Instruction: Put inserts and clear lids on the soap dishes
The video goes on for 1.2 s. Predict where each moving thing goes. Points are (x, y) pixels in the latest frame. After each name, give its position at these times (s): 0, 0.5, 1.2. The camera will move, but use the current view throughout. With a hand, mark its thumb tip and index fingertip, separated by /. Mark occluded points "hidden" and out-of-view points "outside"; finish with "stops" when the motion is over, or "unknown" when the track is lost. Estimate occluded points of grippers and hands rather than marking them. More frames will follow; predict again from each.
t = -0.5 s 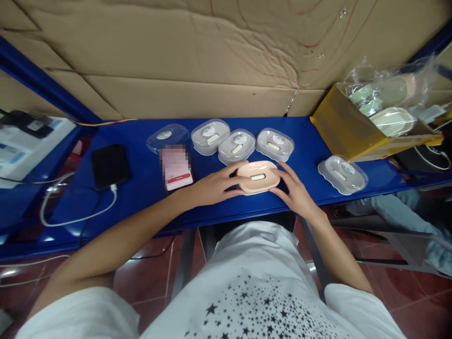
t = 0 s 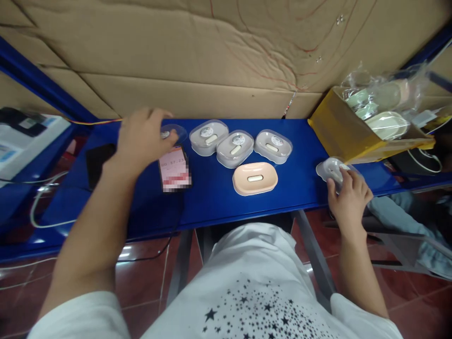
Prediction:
clear lid with sticker: (169, 135) (206, 151) (258, 174)
grey soap dish with clear lid: (337, 173) (316, 152) (316, 152)
right hand: (328, 180)/(339, 167) (293, 171)/(296, 153) (268, 194)/(272, 165)

